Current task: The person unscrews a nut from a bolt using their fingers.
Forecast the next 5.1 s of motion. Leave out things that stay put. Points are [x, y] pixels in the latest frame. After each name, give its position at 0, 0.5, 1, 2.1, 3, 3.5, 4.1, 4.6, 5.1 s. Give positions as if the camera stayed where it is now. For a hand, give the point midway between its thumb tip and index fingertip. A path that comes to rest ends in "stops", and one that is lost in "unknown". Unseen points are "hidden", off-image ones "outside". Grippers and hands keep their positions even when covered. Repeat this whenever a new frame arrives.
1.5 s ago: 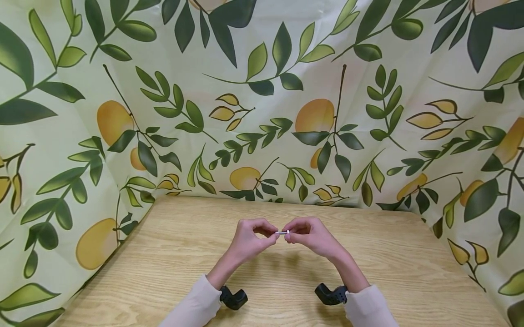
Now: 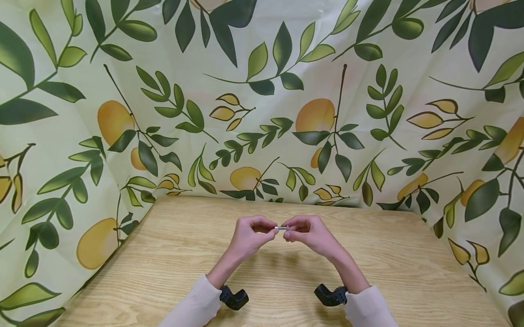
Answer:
silver metal bolt: [280, 228] [280, 228] [280, 227] [280, 227] [272, 234] [266, 242] stops
small metal nut: [288, 228] [287, 228] [287, 228] [288, 226] [294, 221] [295, 222] [294, 226] [286, 231] [282, 241]
left hand: [280, 231] [279, 232] [279, 230] [278, 230] [272, 238] [266, 244] stops
right hand: [287, 233] [286, 232] [286, 231] [288, 230] [295, 224] [298, 224] [296, 229] [288, 234] [285, 244]

